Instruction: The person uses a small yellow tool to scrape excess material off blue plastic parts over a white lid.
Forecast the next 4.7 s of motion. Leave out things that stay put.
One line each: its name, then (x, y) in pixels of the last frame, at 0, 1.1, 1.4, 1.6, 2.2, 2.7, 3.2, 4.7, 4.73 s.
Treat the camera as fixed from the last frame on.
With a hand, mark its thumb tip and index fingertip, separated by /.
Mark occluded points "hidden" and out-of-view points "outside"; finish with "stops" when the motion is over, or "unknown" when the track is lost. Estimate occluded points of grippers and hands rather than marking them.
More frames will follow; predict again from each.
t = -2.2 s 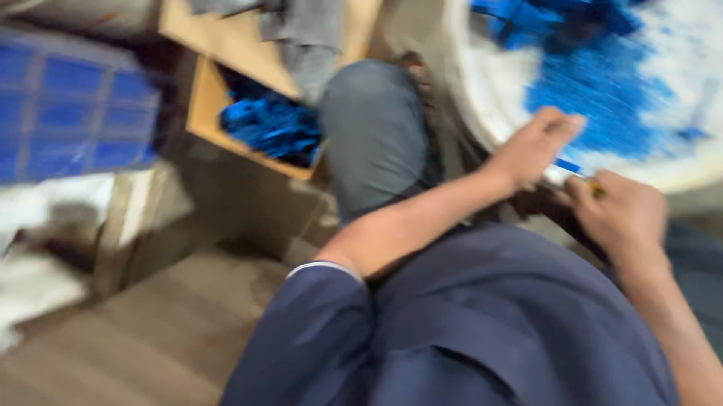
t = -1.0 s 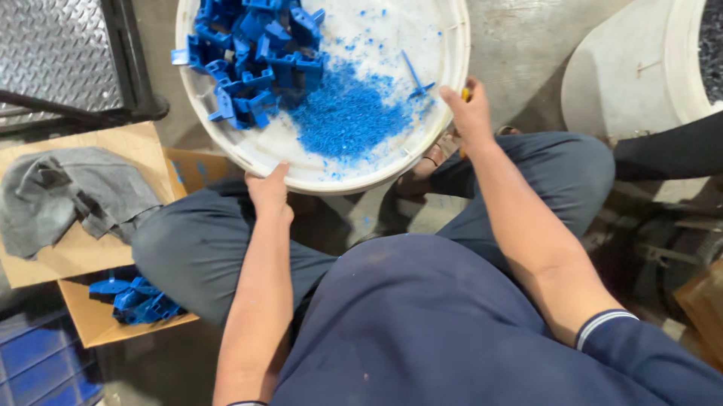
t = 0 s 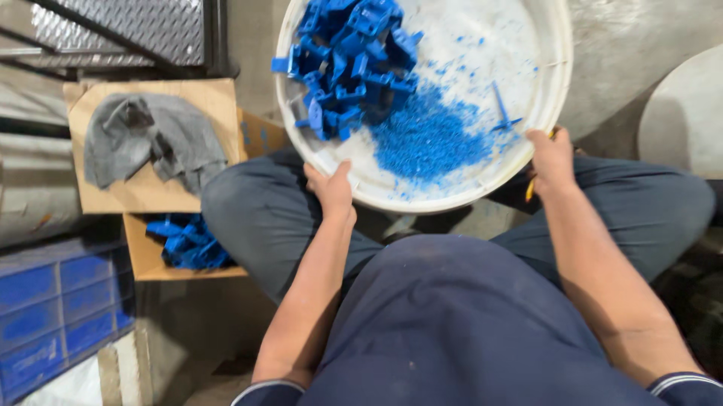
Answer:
small yellow scraping tool: (531, 189) (466, 45) (541, 110) (477, 144) (457, 159) (438, 174) (437, 179) (433, 199) (432, 199)
blue plastic part: hidden (447, 58) (512, 82) (447, 150) (409, 180) (411, 186) (414, 188) stops
large round white lid: (424, 81) (456, 83) (418, 114) stops
left hand: (348, 159)/(310, 156) (343, 145)/(323, 155) (371, 134)/(323, 132) (426, 157)/(396, 131) (400, 172)/(409, 167) (410, 154)/(408, 157) (411, 158)/(407, 157) (409, 161)/(403, 165) (409, 161)/(403, 165)
right hand: (530, 128)/(543, 119) (451, 56)/(465, 58) (515, 88)/(522, 83) (454, 164)/(464, 148) (438, 176)/(431, 165) (413, 219)/(429, 170) (411, 220)/(431, 181) (410, 217)/(442, 205) (410, 217)/(442, 206)

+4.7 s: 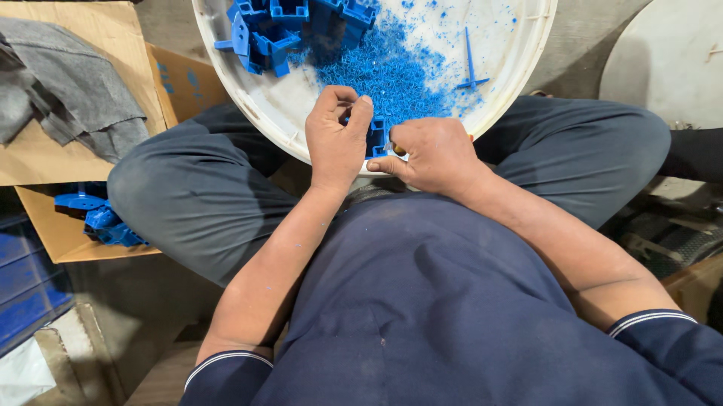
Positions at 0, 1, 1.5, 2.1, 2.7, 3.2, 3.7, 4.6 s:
small yellow scraping tool: (395, 145) (409, 125) (407, 126) (405, 129) (406, 127) (402, 130) stops
left hand: (366, 100)/(359, 106) (358, 101)/(367, 118) (361, 104)/(371, 117) (363, 105)/(368, 119) (363, 103)/(371, 118) (366, 99)/(373, 120) (364, 99)/(363, 132) (367, 99)/(368, 129)
right hand: (370, 169)/(407, 154) (382, 157)/(406, 131) (381, 159)/(407, 131) (377, 162)/(406, 135) (378, 160)/(409, 134) (377, 157)/(406, 136) (382, 143)/(413, 151) (376, 151)/(402, 130)

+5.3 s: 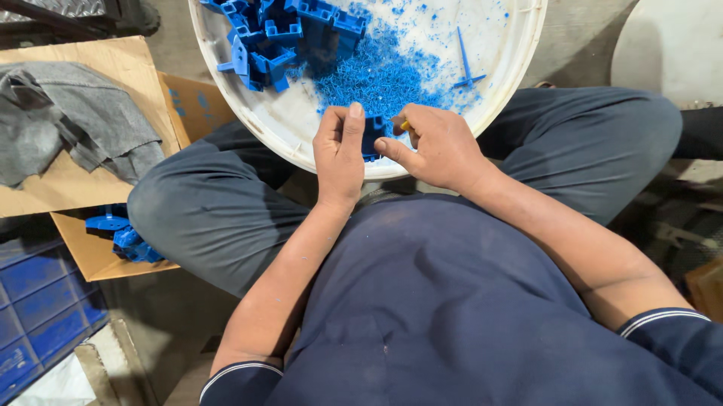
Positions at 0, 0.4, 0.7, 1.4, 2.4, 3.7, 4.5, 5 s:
small yellow scraping tool: (403, 126) (398, 135) (399, 140) (399, 126) (391, 135) (395, 128) (396, 143) (405, 129)
blue plastic part: (374, 136) (373, 133) (374, 134) (368, 138) (368, 141) (368, 129) (363, 121) (373, 119)
left hand: (355, 110)/(359, 128) (364, 134)/(360, 125) (367, 137)/(362, 127) (358, 117)/(361, 118) (364, 110)/(364, 124) (367, 92)/(366, 110) (348, 90)/(353, 102) (338, 103)/(347, 106)
right hand: (378, 148)/(399, 130) (373, 157)/(405, 146) (374, 157)/(411, 150) (377, 171)/(397, 129) (373, 182)/(396, 140) (372, 169)/(400, 132) (370, 160)/(407, 150) (378, 153)/(407, 139)

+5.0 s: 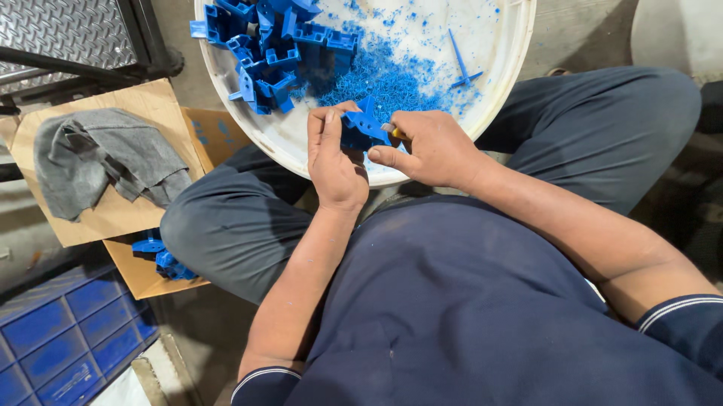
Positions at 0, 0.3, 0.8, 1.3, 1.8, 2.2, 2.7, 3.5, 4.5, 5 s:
small yellow scraping tool: (395, 132) (397, 136) (397, 140) (375, 115) (382, 146) (394, 123) (394, 126) (395, 128) (393, 130) (399, 132)
blue plastic part: (364, 126) (365, 127) (363, 124) (372, 145) (360, 133) (359, 127) (361, 128) (362, 129) (362, 131) (366, 134)
left hand: (329, 115)/(338, 117) (332, 118)/(339, 119) (329, 116)/(339, 118) (352, 110)/(358, 122) (334, 100)/(346, 115) (344, 104)/(342, 109) (347, 102)/(346, 114) (348, 103)/(348, 116) (353, 100)/(350, 119) (358, 102)/(353, 119)
right hand: (371, 158)/(401, 142) (370, 153)/(406, 147) (376, 149)/(405, 147) (380, 112)/(395, 109) (384, 143)/(396, 138) (372, 156)/(387, 125) (372, 158)/(396, 131) (374, 158)/(398, 133) (372, 159)/(390, 129) (376, 170)/(396, 133)

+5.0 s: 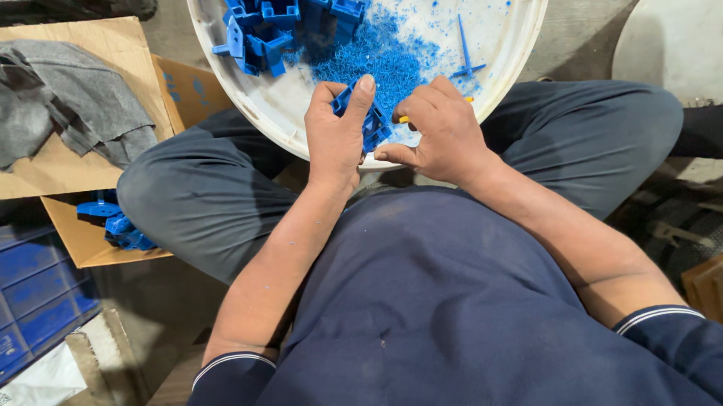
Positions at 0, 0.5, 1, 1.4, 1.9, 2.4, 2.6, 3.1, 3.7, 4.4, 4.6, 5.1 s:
small yellow scraping tool: (404, 120) (429, 120) (404, 129) (404, 136) (412, 110) (398, 122) (398, 122) (396, 131) (397, 129) (398, 144) stops
blue plastic part: (368, 117) (370, 122) (374, 124) (373, 121) (376, 124) (377, 133) stops
left hand: (365, 81)/(356, 99) (380, 91)/(361, 104) (376, 90)/(365, 99) (368, 86)/(361, 94) (364, 92)/(369, 85) (369, 99)/(369, 99) (371, 102)/(369, 102) (373, 100)/(371, 101) (373, 102)/(369, 100) (372, 99)/(366, 99) stops
right hand: (375, 157)/(401, 121) (373, 164)/(413, 136) (373, 163)/(407, 130) (376, 160)/(409, 137) (388, 121)/(403, 116) (369, 172)/(395, 123) (369, 173)/(397, 124) (370, 167)/(398, 135) (368, 167)/(399, 131) (371, 163)/(407, 146) stops

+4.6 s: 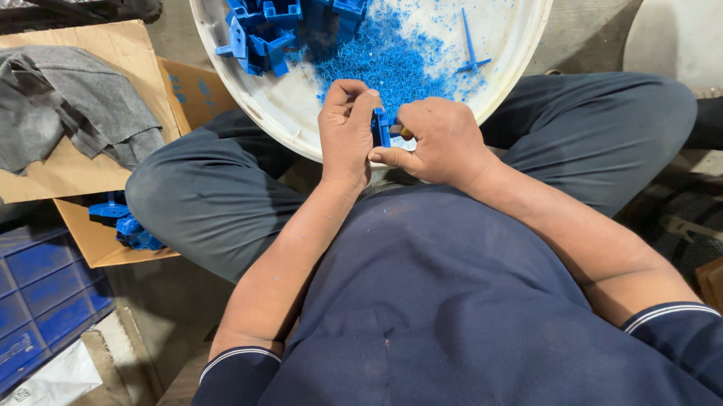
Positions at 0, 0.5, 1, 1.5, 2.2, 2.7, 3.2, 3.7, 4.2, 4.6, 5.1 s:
small yellow scraping tool: (403, 132) (399, 136) (415, 118) (414, 113) (409, 120) (406, 124) (414, 112) (410, 116) (408, 126) (409, 121) (402, 124)
blue plastic part: (381, 126) (379, 126) (374, 123) (384, 126) (384, 124) (385, 124) (374, 105) (380, 98) (381, 98) (381, 129) (382, 131)
left hand: (373, 95)/(367, 94) (370, 93)/(366, 94) (357, 87)/(361, 90) (368, 88)/(372, 108) (371, 85)/(371, 113) (370, 85)/(375, 112) (365, 96)/(368, 101) (375, 114)/(373, 108) (370, 97)/(371, 98) (362, 89)/(373, 111) (368, 87)/(373, 114)
right hand: (373, 160)/(410, 137) (372, 158)/(407, 140) (386, 131)/(407, 126) (381, 156)/(409, 112) (377, 160)/(408, 118) (381, 144)/(415, 134) (385, 140)/(413, 123) (382, 135)/(422, 128) (384, 137)/(416, 133) (383, 172)/(405, 122) (381, 174)/(404, 125)

